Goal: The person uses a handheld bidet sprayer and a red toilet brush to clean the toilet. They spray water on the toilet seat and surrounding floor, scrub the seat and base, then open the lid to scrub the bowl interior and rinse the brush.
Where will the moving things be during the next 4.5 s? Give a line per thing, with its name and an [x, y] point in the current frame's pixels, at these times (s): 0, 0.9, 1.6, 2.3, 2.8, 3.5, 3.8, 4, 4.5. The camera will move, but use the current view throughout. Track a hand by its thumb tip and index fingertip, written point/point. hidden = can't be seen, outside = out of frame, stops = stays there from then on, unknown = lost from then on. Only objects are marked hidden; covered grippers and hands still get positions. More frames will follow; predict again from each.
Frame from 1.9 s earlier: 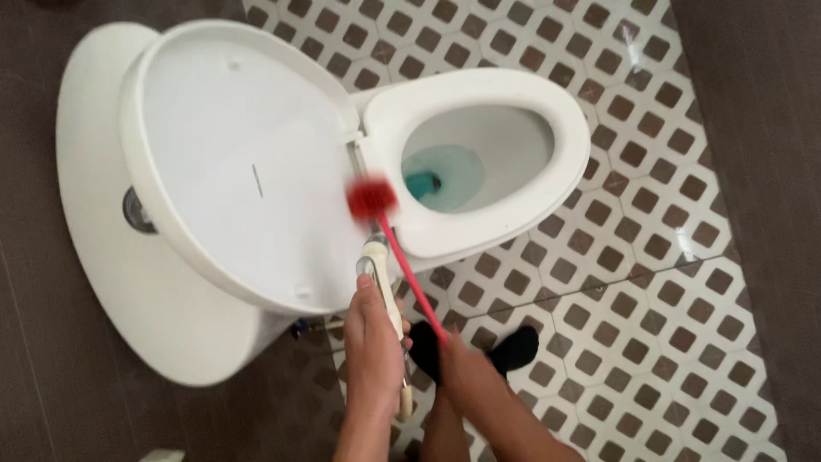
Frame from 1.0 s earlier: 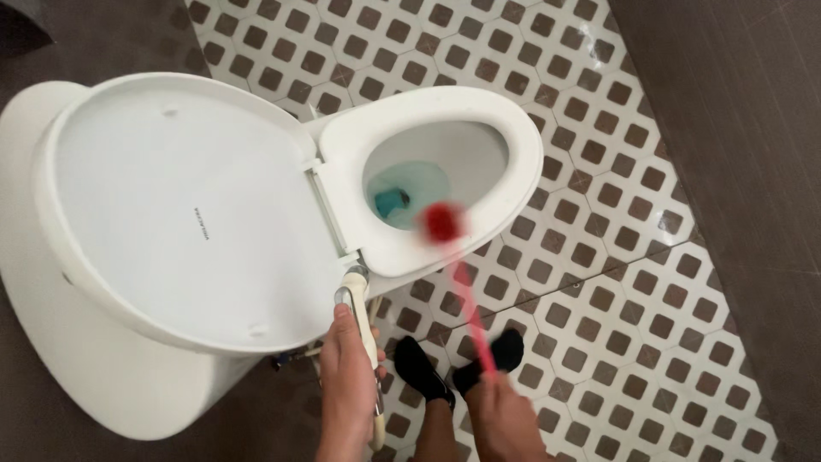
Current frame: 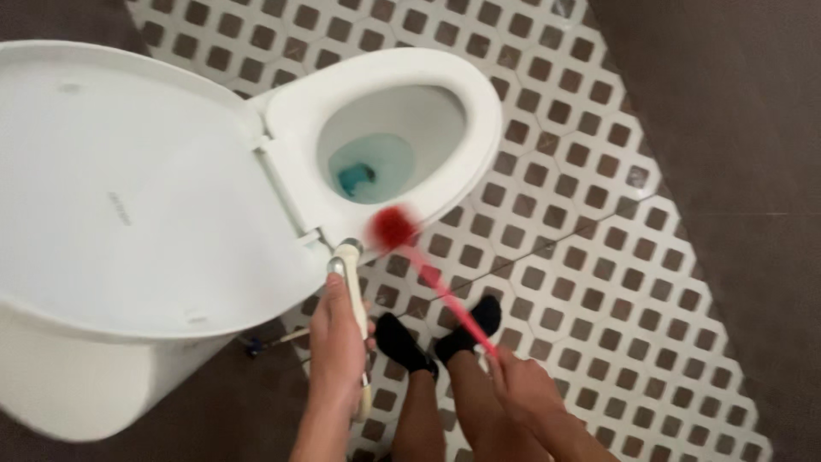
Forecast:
red toilet brush: [434, 281] [401, 265] [471, 246] [509, 207] [497, 192] [496, 163] [487, 178] [484, 162] [482, 157]
cream and chrome bidet sprayer: [348, 277] [353, 283] [360, 286] [351, 279] [364, 284] [380, 264] [390, 264] [390, 263] [395, 255]
left hand: [328, 280]/[368, 304] [338, 283]/[372, 314] [343, 286]/[382, 315] [334, 285]/[376, 312] [351, 289]/[387, 314] [372, 271]/[410, 293] [380, 269]/[417, 297] [382, 269]/[418, 294] [384, 267]/[418, 289]
right hand: [494, 356]/[500, 364] [471, 326]/[483, 331] [507, 327]/[514, 335] [541, 284]/[552, 296] [551, 262]/[565, 269] [575, 207]/[592, 206] [571, 206]/[584, 203] [560, 202]/[576, 205] [560, 194]/[578, 197]

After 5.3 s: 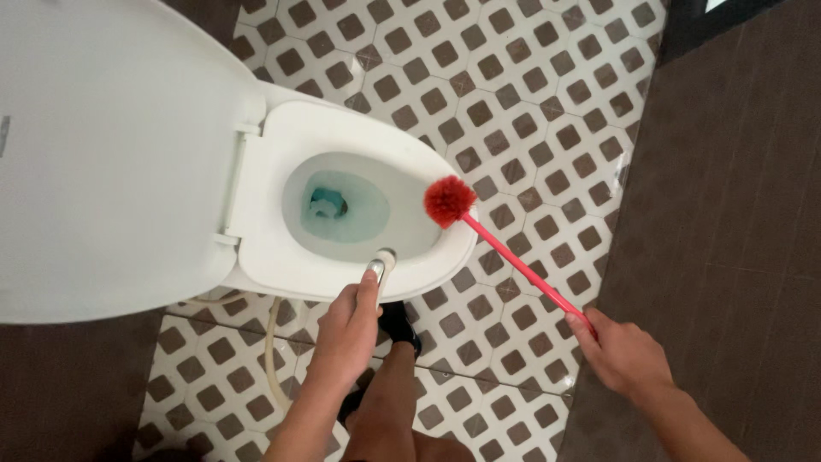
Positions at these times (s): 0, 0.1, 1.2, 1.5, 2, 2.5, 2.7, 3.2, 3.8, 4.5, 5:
red toilet brush: [509, 257] [504, 258] [514, 270] [490, 258] [464, 238] [466, 256] [469, 250] [483, 225] [483, 244] [423, 101] [409, 103]
cream and chrome bidet sprayer: [377, 272] [382, 266] [380, 266] [354, 304] [315, 344] [311, 336] [318, 326] [319, 319] [317, 320] [259, 324] [279, 291]
left hand: [367, 271]/[379, 308] [371, 268]/[382, 303] [374, 272]/[385, 297] [350, 315]/[352, 328] [309, 353]/[328, 364] [305, 350]/[318, 350] [310, 337]/[326, 341] [310, 331]/[323, 332] [300, 334]/[319, 335] [227, 336]/[279, 331] [295, 281]/[300, 302]
right hand: [572, 319]/[590, 338] [569, 318]/[587, 339] [603, 289]/[621, 295] [574, 282]/[600, 286] [539, 282]/[554, 280] [544, 275]/[561, 280] [544, 278]/[556, 279] [553, 279]/[574, 292] [567, 272]/[582, 271] [511, 88]/[555, 88] [488, 68]/[535, 64]

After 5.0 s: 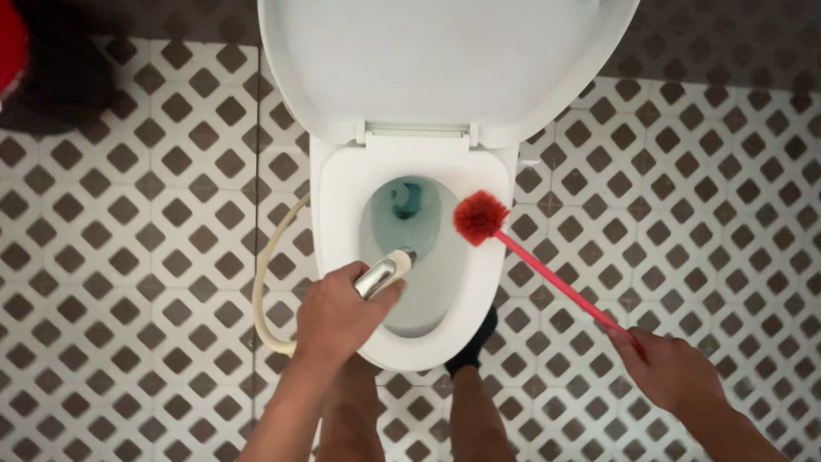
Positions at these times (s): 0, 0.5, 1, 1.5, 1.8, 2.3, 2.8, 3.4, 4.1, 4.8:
red toilet brush: [549, 276] [548, 247] [552, 292] [533, 307] [544, 276] [536, 249] [506, 202] [455, 199] [540, 258] [486, 249]
cream and chrome bidet sprayer: [384, 273] [383, 244] [380, 242] [388, 238] [386, 242] [376, 235] [372, 245] [356, 242] [367, 260] [369, 260]
left hand: [405, 288]/[377, 290] [400, 257]/[377, 257] [397, 256]/[376, 255] [404, 251]/[384, 254] [405, 255]/[384, 256] [402, 240]/[382, 249] [397, 244]/[381, 262] [378, 245]/[360, 254] [388, 261]/[360, 264] [391, 271]/[369, 282]
right hand: [615, 333]/[635, 366] [617, 310]/[635, 341] [622, 353]/[644, 376] [605, 350]/[621, 361] [598, 339]/[618, 356] [598, 305]/[618, 327] [532, 276]/[535, 291] [459, 269]/[456, 288] [522, 331]/[520, 354] [504, 327]/[506, 350]

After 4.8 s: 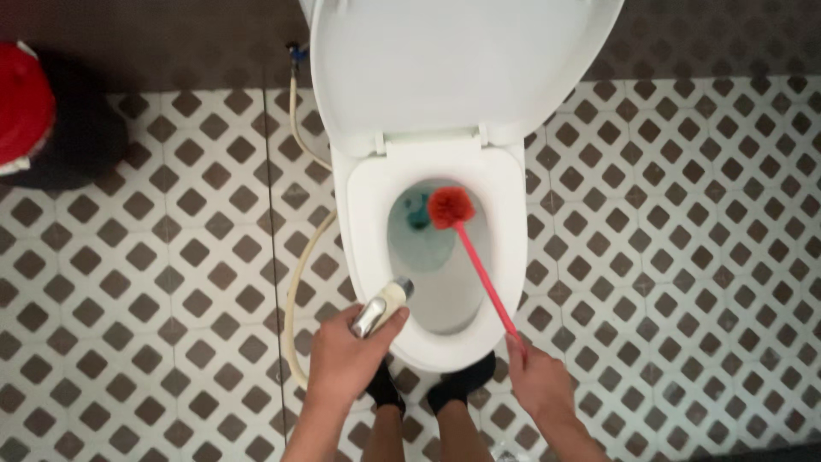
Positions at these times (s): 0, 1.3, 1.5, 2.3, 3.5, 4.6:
red toilet brush: [481, 271] [538, 368] [509, 386] [524, 366] [488, 375] [500, 370]
cream and chrome bidet sprayer: [380, 308] [348, 325] [350, 324] [368, 312] [369, 308] [233, 432]
left hand: [403, 315]/[382, 329] [370, 329]/[352, 349] [373, 330]/[356, 344] [394, 322]/[372, 329] [394, 318]/[365, 333] outside/[253, 453]
right hand: [513, 343]/[519, 364] [557, 428]/[559, 437] [562, 429]/[568, 437] [558, 446]/[566, 455] [535, 444]/[544, 452] [503, 410]/[495, 445]

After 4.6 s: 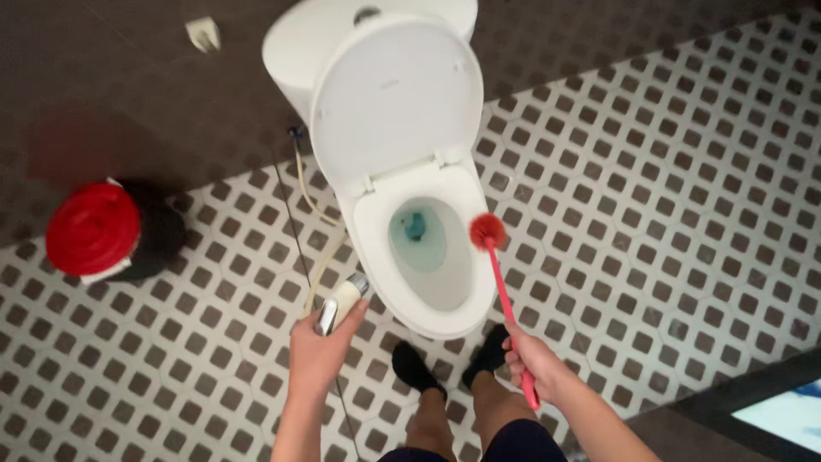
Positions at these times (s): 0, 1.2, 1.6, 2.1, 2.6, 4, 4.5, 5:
red toilet brush: [504, 298] [525, 314] [523, 287] [478, 298] [478, 280] [517, 246] [495, 265] [464, 269]
cream and chrome bidet sprayer: [340, 304] [385, 262] [419, 206] [435, 215] [421, 274] [459, 287] [437, 289] [433, 305]
left hand: [360, 312]/[350, 325] [407, 271]/[373, 289] [433, 218]/[403, 231] [447, 225]/[415, 234] [420, 267]/[402, 281] [457, 312]/[444, 298] [440, 297]/[421, 290] [408, 291]/[408, 298]
right hand: [512, 325]/[511, 352] [517, 335]/[518, 348] [518, 319]/[509, 324] [467, 306]/[467, 310] [467, 279]/[462, 279] [504, 267]/[494, 265] [485, 281]/[481, 286] [457, 273]/[453, 273]

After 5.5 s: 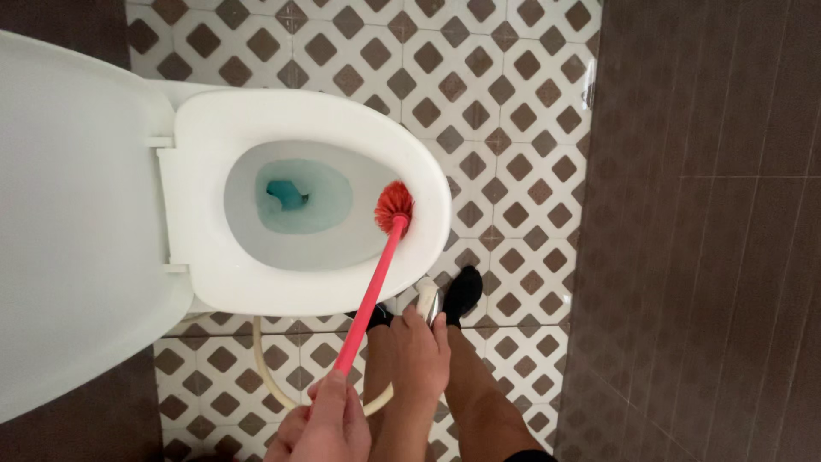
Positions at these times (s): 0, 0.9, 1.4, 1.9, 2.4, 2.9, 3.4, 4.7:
red toilet brush: [367, 308] hidden hidden hidden hidden hidden hidden outside
cream and chrome bidet sprayer: [427, 302] [210, 316] outside hidden hidden hidden hidden hidden
white toilet seat: [310, 203] [220, 144] outside hidden hidden hidden hidden hidden
left hand: [295, 349]/[308, 356] [331, 358]/[305, 349] outside unknown
right hand: [366, 359]/[343, 378] outside unknown

